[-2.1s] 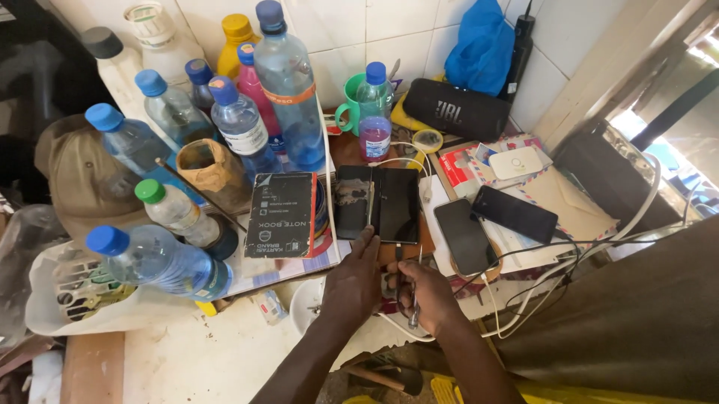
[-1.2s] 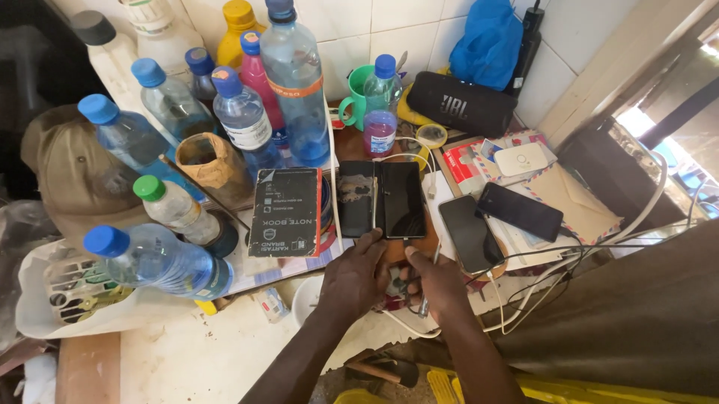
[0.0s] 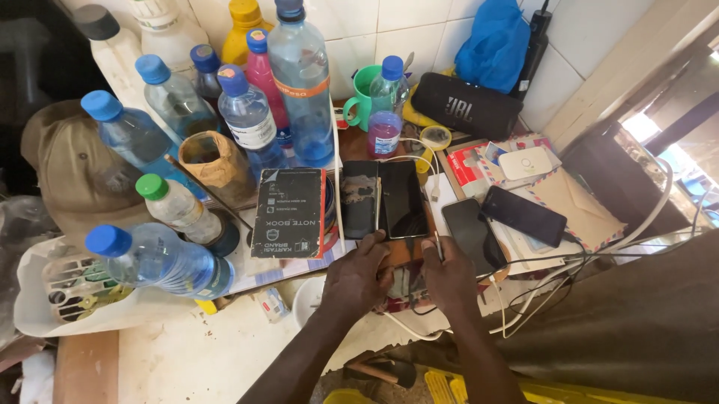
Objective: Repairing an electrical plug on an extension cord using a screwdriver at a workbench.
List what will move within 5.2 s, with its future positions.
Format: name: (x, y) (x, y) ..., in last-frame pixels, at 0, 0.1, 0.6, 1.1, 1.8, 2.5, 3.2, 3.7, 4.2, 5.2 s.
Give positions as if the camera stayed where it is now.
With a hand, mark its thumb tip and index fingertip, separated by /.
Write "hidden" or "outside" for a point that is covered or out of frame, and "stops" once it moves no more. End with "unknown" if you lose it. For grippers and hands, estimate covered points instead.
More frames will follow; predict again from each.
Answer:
clear-handled tester screwdriver: (439, 249) (438, 248) (438, 246) (437, 244) (438, 245) hidden hidden hidden hidden (125, 352)
khaki baseball cap: (74, 168) (74, 168) (74, 168) (74, 168) (74, 168) (74, 168) (74, 168) (74, 168) (74, 168) (57, 166)
left hand: (389, 274)/(387, 256) (388, 274)/(386, 257) (388, 273)/(386, 255) (388, 273)/(387, 255) (389, 273)/(387, 255) (314, 353)/(317, 341) (201, 388)/(216, 377) (137, 384)/(153, 370) outside (61, 180)/(64, 184)
right hand: (426, 246)/(423, 248) (428, 246)/(423, 249) (428, 246)/(422, 249) (424, 245)/(421, 248) (428, 244)/(422, 246) (333, 320)/(354, 339) (334, 225)/(335, 249) unknown

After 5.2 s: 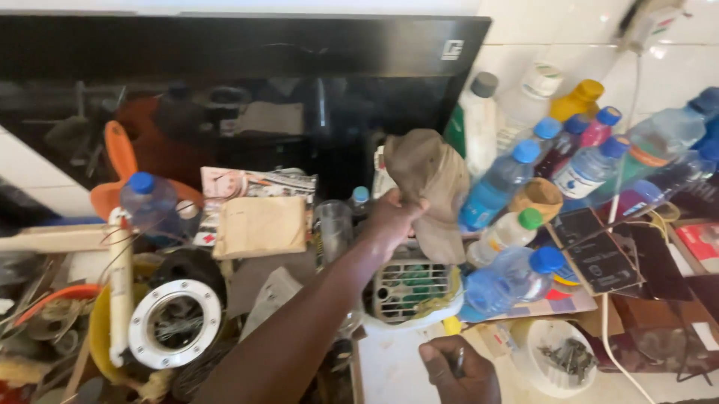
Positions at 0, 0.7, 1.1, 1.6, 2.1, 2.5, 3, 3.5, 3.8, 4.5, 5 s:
clear-handled tester screwdriver: (460, 359) (435, 350) (463, 325) (459, 336) (467, 363) (473, 382) (465, 369) (502, 398) (519, 377) hidden hidden
khaki baseball cap: (429, 189) (290, 239) (287, 234) (267, 227) stops
metal grille cover: (411, 290) (411, 290) (411, 290) (411, 290) (419, 285) (416, 258) outside (454, 401) (465, 378) (484, 353) (484, 353)
yellow-green plastic piece: (440, 301) (440, 301) (445, 301) (439, 308) (455, 346) (439, 378) (445, 342) stops
green circuit board: (417, 282) (417, 282) (417, 282) (417, 282) (417, 282) (417, 282) (417, 282) (417, 282) (417, 282) (425, 293) (431, 326)
left hand: (428, 200)/(414, 203) (244, 246)/(222, 237) (372, 335)/(377, 301) (353, 290)/(355, 281) (405, 300)/(397, 266) (393, 273)/(385, 248) outside outside (417, 358)/(424, 351) (403, 301)/(407, 266) (417, 338)/(428, 347)
right hand: (427, 347)/(425, 356) (407, 341)/(408, 355) (434, 313)/(456, 292) (432, 322)/(438, 305) (480, 359)/(468, 343) (451, 375)/(448, 372) (470, 355)/(455, 355) (480, 397)/(474, 389) (498, 373)/(499, 385) (462, 379)/(458, 368) (455, 381)/(450, 332)

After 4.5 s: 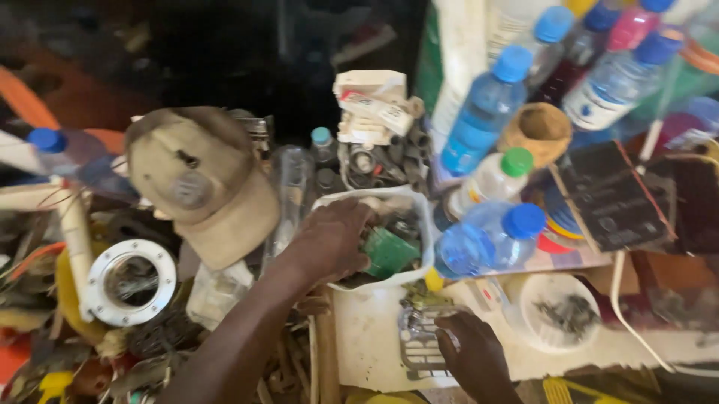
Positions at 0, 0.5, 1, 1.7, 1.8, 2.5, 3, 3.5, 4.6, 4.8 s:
white three-pin plug: hidden hidden hidden hidden hidden hidden (415, 225) (371, 196) (334, 192) (338, 197)
green circuit board: (388, 252) (382, 295) (420, 331) (408, 338) (415, 343) (416, 332) (412, 325) (398, 311) (374, 223) (380, 219)
black and silver metal mechanism: hidden (356, 216) (379, 191) (362, 223) (360, 228) (343, 259) stops
left hand: (362, 261)/(371, 222) (354, 311)/(369, 321) (391, 242)/(407, 246) (404, 249)/(404, 255) (387, 241)/(385, 245) (409, 222)/(407, 236) (402, 214)/(404, 216) (347, 180)/(366, 189) (310, 181)/(338, 177) (310, 189)/(333, 175)
right hand: (440, 336)/(438, 324) (406, 353)/(413, 296) (446, 342)/(444, 320) (438, 349)/(433, 330) (439, 352)/(432, 334) (440, 344)/(435, 328) (441, 337)/(435, 318) (424, 320)/(425, 300) (384, 249)/(392, 224) (387, 264)/(384, 240)

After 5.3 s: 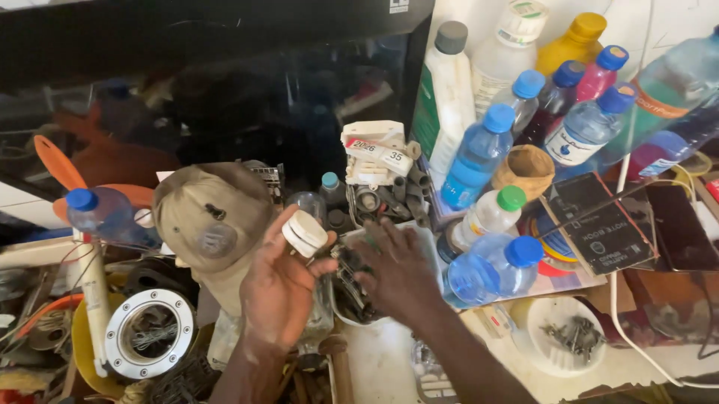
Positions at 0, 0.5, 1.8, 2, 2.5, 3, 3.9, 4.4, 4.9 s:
white three-pin plug: (304, 233) (296, 284) (286, 289) (289, 291) (299, 279) (276, 322) (297, 380) (302, 384) (327, 379)
yellow-green plastic piece: (437, 325) (437, 325) (437, 325) (437, 325) (437, 325) (437, 325) (432, 327) (433, 360) (377, 284)
black and silver metal mechanism: (351, 281) hidden (395, 287) (388, 290) (386, 279) (386, 279) (386, 279) (386, 279) hidden
small crumpled clear plastic bag: hidden (363, 257) (391, 245) (386, 242) (360, 250) stops
left hand: (279, 236)/(300, 210) (273, 250)/(301, 244) (270, 257)/(295, 255) (276, 259)/(298, 258) (271, 265)/(301, 252) (259, 289)/(285, 286) (281, 339)/(304, 339) (291, 341)/(311, 343) (315, 333)/(340, 336)
right hand: (359, 275)/(357, 240) (361, 288)/(371, 273) (421, 280)/(390, 262) (397, 273)/(381, 261) (376, 287)/(370, 271) (503, 360)/(494, 364) (455, 344)/(454, 323) (453, 367)/(453, 352) (409, 323)/(411, 293)

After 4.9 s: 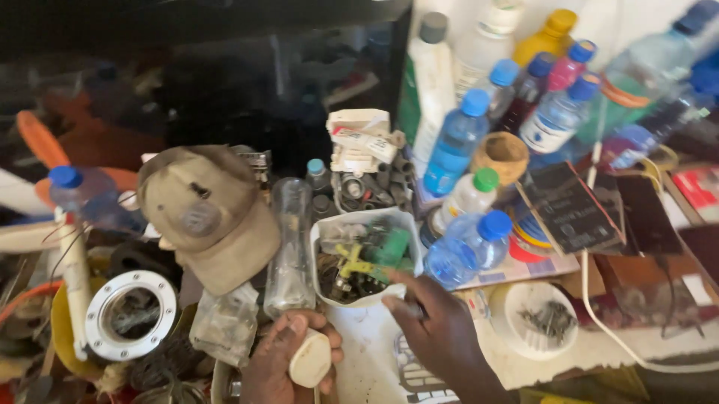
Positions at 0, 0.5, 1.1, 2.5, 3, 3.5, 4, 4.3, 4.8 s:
white three-pin plug: (310, 358) outside outside hidden hidden hidden outside outside outside
left hand: (299, 314)/(323, 318) outside outside unknown
right hand: (390, 302)/(392, 274) outside outside unknown

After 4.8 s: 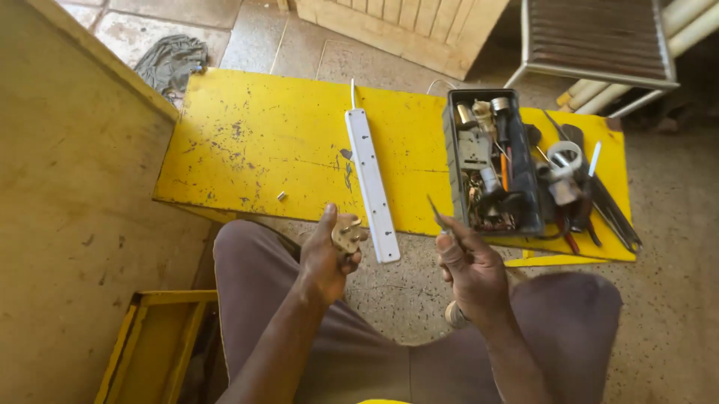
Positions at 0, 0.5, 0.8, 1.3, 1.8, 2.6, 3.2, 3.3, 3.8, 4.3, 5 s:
clear-handled tester screwdriver: (443, 226) (442, 211) (420, 117) (421, 133) (426, 137) (422, 136) (426, 137) (425, 137) (427, 141) (431, 150) (428, 150)
white three-pin plug: (347, 235) (376, 211) (373, 151) (373, 135) (383, 145) (387, 148) (388, 146) (388, 147) (389, 146) stops
left hand: (329, 207)/(354, 222) (357, 189)/(376, 189) (360, 132)/(381, 128) (354, 121)/(376, 120) (364, 122)/(391, 127) (368, 125)/(394, 133) (371, 125)/(395, 133) (373, 126)/(394, 132) (378, 125)/(396, 134) (383, 127)/(397, 135) (387, 126)/(399, 136)
right hand: (445, 243)/(442, 221) (445, 229)/(449, 211) (428, 132)/(433, 124) (430, 138)/(429, 136) (433, 134)/(443, 127) (427, 135)/(435, 130) (431, 134)/(439, 132) (431, 136)/(438, 130) (431, 140)/(436, 139) (443, 147)/(438, 161) (435, 157)/(435, 156)

